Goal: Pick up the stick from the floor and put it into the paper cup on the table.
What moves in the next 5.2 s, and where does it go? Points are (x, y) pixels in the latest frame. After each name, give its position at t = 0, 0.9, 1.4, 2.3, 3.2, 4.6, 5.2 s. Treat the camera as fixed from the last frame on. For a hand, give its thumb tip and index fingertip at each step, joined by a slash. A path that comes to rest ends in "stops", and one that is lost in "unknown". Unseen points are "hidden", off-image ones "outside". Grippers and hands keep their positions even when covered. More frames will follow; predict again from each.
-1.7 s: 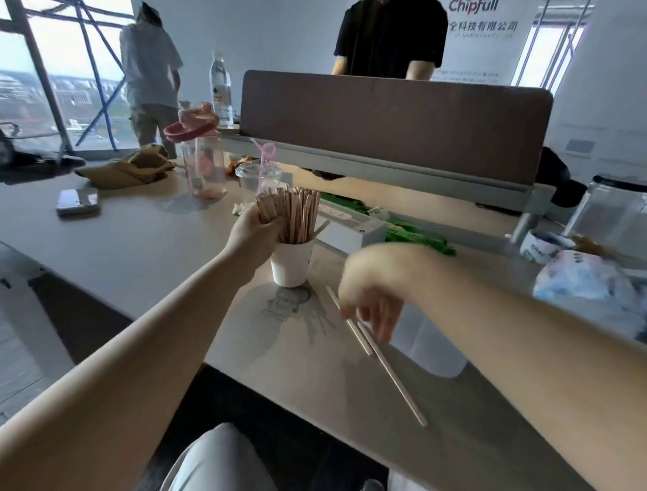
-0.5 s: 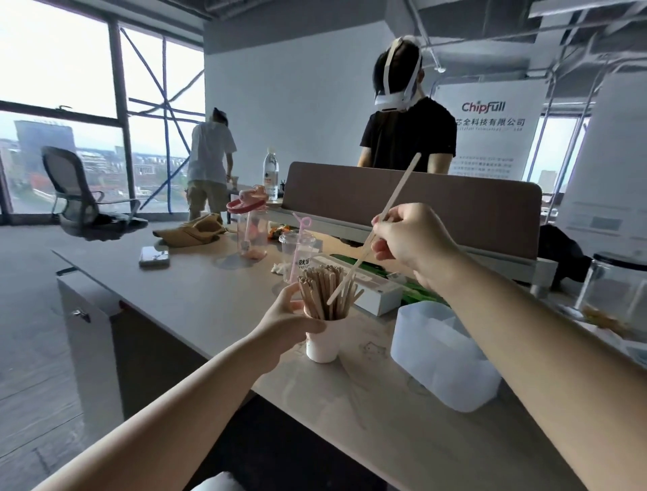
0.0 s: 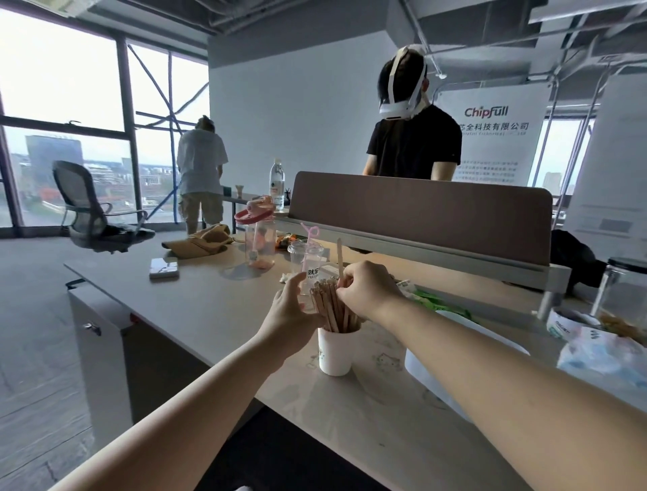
left hand: (327, 318)/(308, 270) (324, 315)/(321, 270) (197, 322)/(187, 270) unknown
right hand: (345, 284)/(341, 290) (349, 294)/(324, 270) (242, 264)/(217, 253) outside outside outside outside

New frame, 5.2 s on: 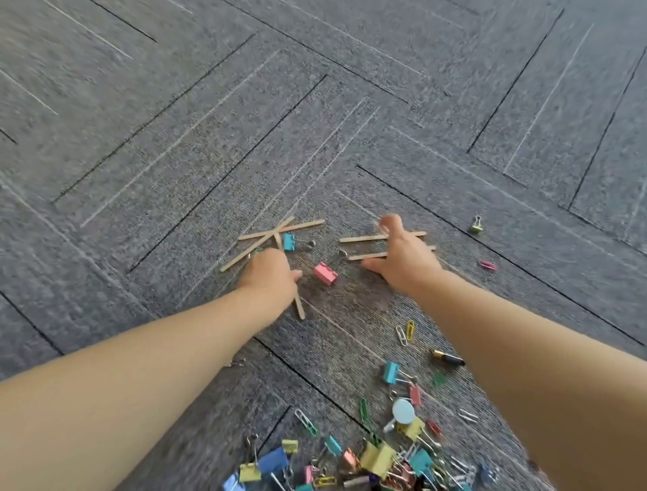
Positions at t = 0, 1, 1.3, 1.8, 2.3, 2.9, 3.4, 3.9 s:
bunch of wooden stir sticks: (389, 241) (401, 308) (411, 312) (416, 318) (470, 328) hidden hidden hidden
bunch of wooden stir sticks: (273, 238) (278, 238) (274, 242) (290, 229) (320, 211) hidden hidden hidden
left hand: (296, 270)/(281, 283) (271, 250)/(271, 242) (276, 249)/(269, 252) (303, 240)/(285, 228) (312, 223)/(312, 215) unknown
right hand: (365, 257)/(381, 225) (400, 292)/(404, 309) (407, 294)/(411, 306) (411, 298)/(421, 312) (461, 296)/(458, 312) unknown

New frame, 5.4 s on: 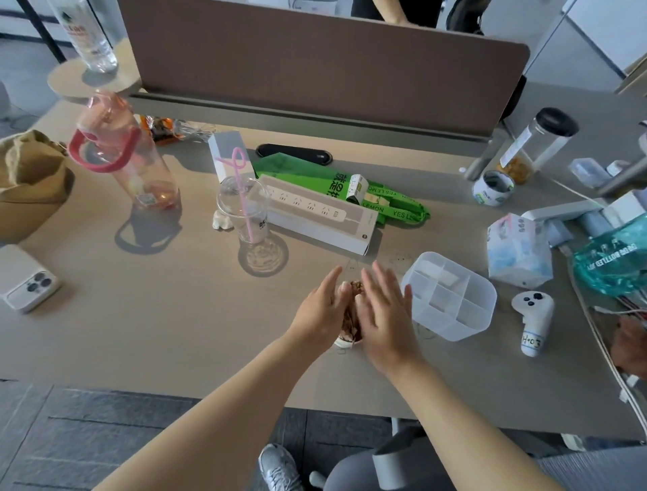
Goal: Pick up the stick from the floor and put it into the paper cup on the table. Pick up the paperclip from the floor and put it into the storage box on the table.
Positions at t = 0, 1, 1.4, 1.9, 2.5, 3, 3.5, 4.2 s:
left hand: (344, 280)/(341, 263) outside outside outside outside outside outside outside
right hand: (362, 293)/(366, 262) outside outside outside outside outside outside outside

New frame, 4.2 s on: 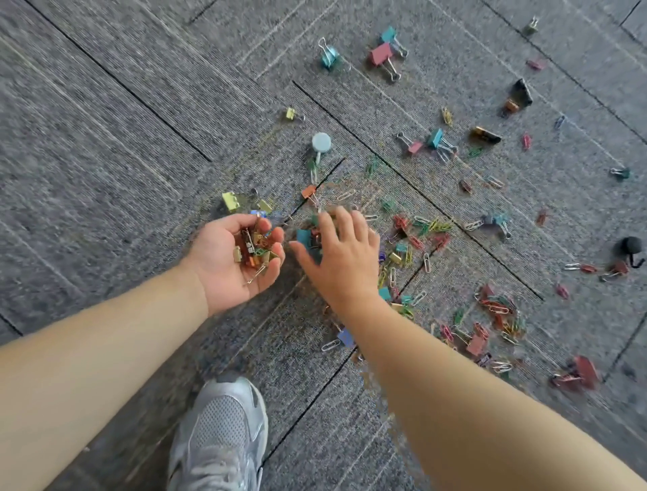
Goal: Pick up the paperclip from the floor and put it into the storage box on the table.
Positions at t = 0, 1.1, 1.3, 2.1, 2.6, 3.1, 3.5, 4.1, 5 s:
handful of colorful clips: (254, 250) outside hidden hidden hidden hidden hidden hidden hidden
handful of colorful binder clips: (318, 238) outside hidden hidden hidden hidden hidden hidden hidden
left hand: (264, 219)/(266, 228) outside unknown
right hand: (295, 242)/(322, 222) outside unknown

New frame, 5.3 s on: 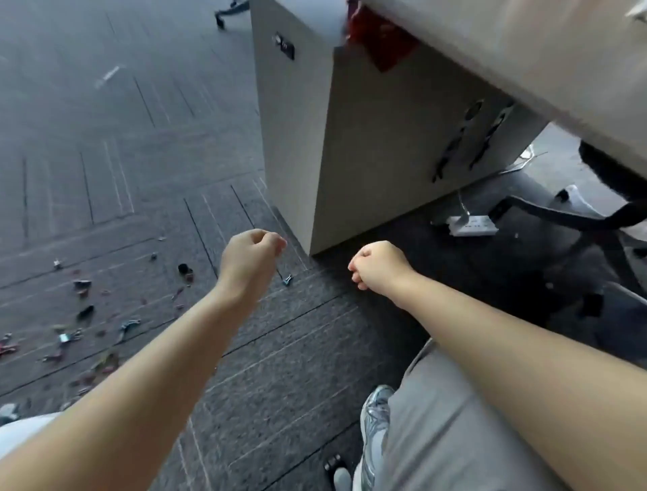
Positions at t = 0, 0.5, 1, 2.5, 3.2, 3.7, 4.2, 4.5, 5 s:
small teal binder clip: (287, 280) (287, 280) (287, 280) (205, 380) (202, 385) (132, 420) (165, 447) (145, 468) (144, 458)
large pink binder clip: (216, 318) (216, 318) (216, 318) (216, 318) (192, 364) (125, 401) (131, 441) (115, 456) (116, 447)
handful of colorful clips: hidden (168, 379) (168, 379) (168, 379) (168, 379) (168, 379) (168, 379) (168, 379) (189, 371)
left hand: (279, 235)/(288, 248) (234, 364)/(236, 374) (204, 377)/(206, 385) (195, 349)/(202, 348) (185, 354)/(201, 352) (136, 390)/(140, 390) (137, 426)/(145, 417) (121, 439)/(127, 430) (121, 432)/(128, 427)
right hand: (363, 263)/(352, 271) (339, 340)/(343, 342) (305, 332)/(310, 332) (217, 304)/(223, 289) (200, 364)/(186, 360) (199, 369)/(215, 352) (205, 371)/(205, 370) (146, 380)/(158, 350) (180, 373)/(181, 369)

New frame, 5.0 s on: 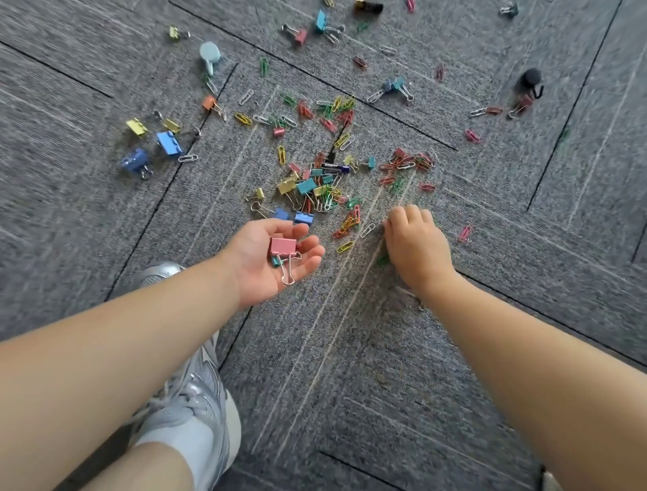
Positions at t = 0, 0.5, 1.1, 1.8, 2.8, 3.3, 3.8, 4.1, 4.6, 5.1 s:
large pink binder clip: (283, 247) (241, 242) (184, 235) (174, 235) hidden hidden hidden hidden hidden hidden
handful of colorful clips: (402, 235) (296, 244) (196, 249) (192, 247) hidden hidden hidden hidden hidden hidden
handful of colorful binder clips: (301, 194) (301, 194) (301, 194) (305, 181) hidden hidden hidden hidden hidden hidden
left hand: (296, 229)/(309, 234) (309, 226)/(335, 225) (214, 216)/(220, 213) (208, 216)/(214, 215) unknown
right hand: (392, 224)/(395, 219) (272, 238)/(277, 242) (313, 158)/(340, 133) (292, 181)/(304, 180) unknown

